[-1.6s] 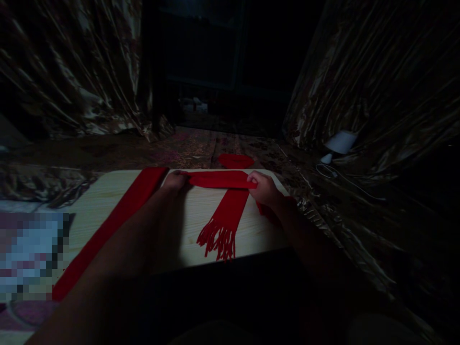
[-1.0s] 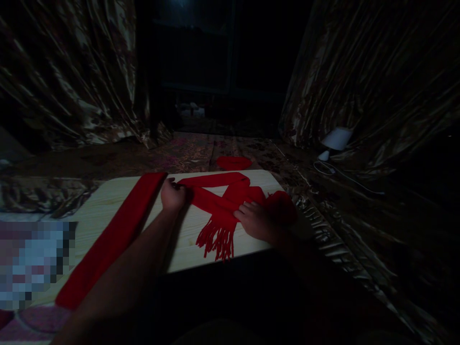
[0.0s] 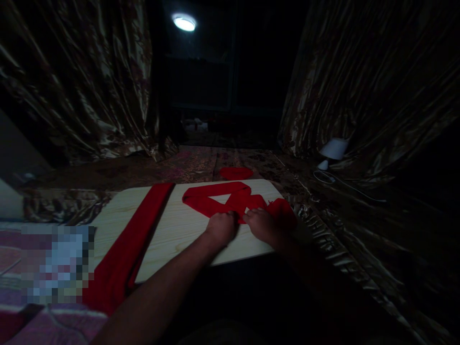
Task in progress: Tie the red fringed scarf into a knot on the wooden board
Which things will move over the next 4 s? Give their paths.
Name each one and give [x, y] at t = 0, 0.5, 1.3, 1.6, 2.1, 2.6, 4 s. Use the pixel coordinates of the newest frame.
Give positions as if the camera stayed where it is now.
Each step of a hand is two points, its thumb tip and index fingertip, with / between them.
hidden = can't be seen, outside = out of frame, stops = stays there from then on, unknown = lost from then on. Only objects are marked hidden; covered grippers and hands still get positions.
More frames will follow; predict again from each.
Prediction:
left hand: [233, 223]/[231, 220] [230, 219]/[226, 216] [230, 222]/[226, 218] [232, 223]/[229, 220] [230, 225]/[230, 219] [207, 210]/[211, 203] [233, 228]/[230, 223]
right hand: [248, 221]/[244, 220] [276, 207]/[272, 206] [272, 203]/[275, 198] [264, 214]/[253, 191] [272, 217]/[267, 216] [237, 224]/[243, 213] [253, 234]/[255, 223]

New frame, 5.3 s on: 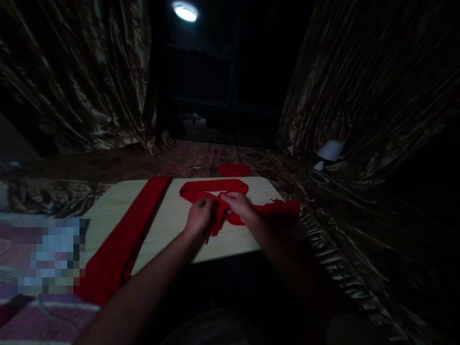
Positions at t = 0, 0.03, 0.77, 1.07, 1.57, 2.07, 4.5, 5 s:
red fringed scarf: [221, 206] [220, 206] [224, 203] [225, 200] [227, 203] [223, 202] [207, 218] [211, 212]
left hand: [215, 203]/[216, 205] [212, 203]/[214, 204] [216, 199]/[217, 199] [218, 196]/[223, 191] [223, 202]/[224, 199] [214, 203]/[217, 199] unknown
right hand: [220, 195]/[221, 199] [220, 195]/[222, 199] [227, 197]/[226, 192] [230, 196]/[229, 191] [231, 197]/[229, 193] [235, 197]/[233, 193] [228, 222]/[230, 221] [239, 181]/[243, 187]

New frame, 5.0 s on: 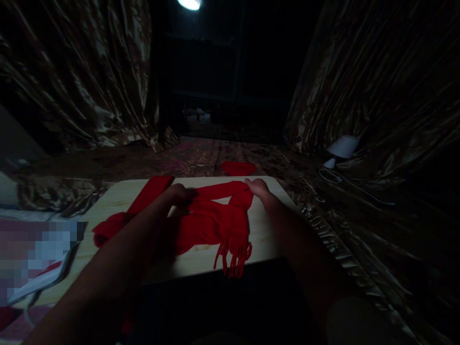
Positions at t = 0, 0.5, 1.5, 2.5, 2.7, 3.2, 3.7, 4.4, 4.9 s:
red fringed scarf: [214, 215] [219, 211] [227, 216] [231, 217] [231, 218] [231, 214] [229, 208] stops
right hand: [245, 182]/[249, 188] [253, 185]/[253, 184] [240, 206]/[241, 208] [258, 203]/[251, 201] [254, 205]/[247, 205] [253, 204]/[247, 204] [252, 205]/[247, 205] [242, 207]/[247, 211] [240, 201]/[244, 203]

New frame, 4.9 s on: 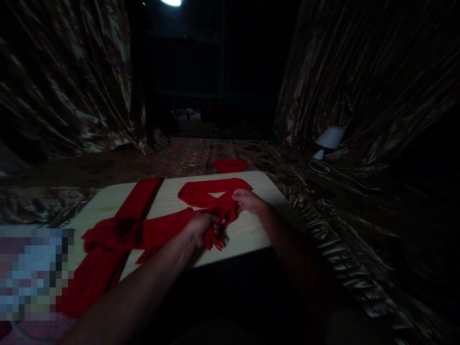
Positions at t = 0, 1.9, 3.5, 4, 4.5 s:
red fringed scarf: [216, 204] [204, 213] [200, 203] [200, 198] [198, 198]
left hand: [222, 220]/[222, 217] [177, 224]/[176, 216] unknown
right hand: [229, 197]/[233, 198] [212, 223]/[217, 211] [227, 209]/[212, 197] [221, 216]/[210, 216] [225, 217]/[205, 212]

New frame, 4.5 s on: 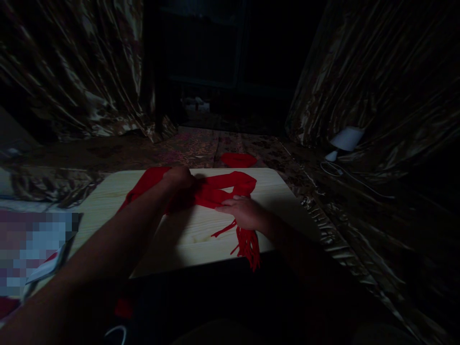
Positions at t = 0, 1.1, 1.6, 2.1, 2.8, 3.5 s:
red fringed scarf: [208, 192] [204, 188] [202, 183] [202, 186] [201, 187] [202, 194]
right hand: [235, 215]/[215, 207] [221, 212]/[228, 193] [222, 213]/[228, 193] unknown

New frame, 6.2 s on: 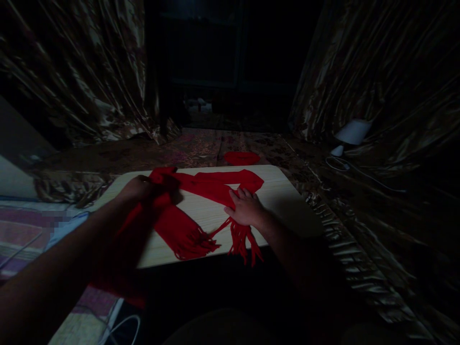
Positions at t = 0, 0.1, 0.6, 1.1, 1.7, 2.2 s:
red fringed scarf: [198, 185] [198, 185] [208, 184] [218, 177] [212, 177] [213, 178]
right hand: [224, 208]/[230, 190] [225, 208]/[230, 190] [226, 208]/[233, 190] [235, 198]/[241, 183] [265, 183]/[262, 185] [270, 182]/[265, 184]

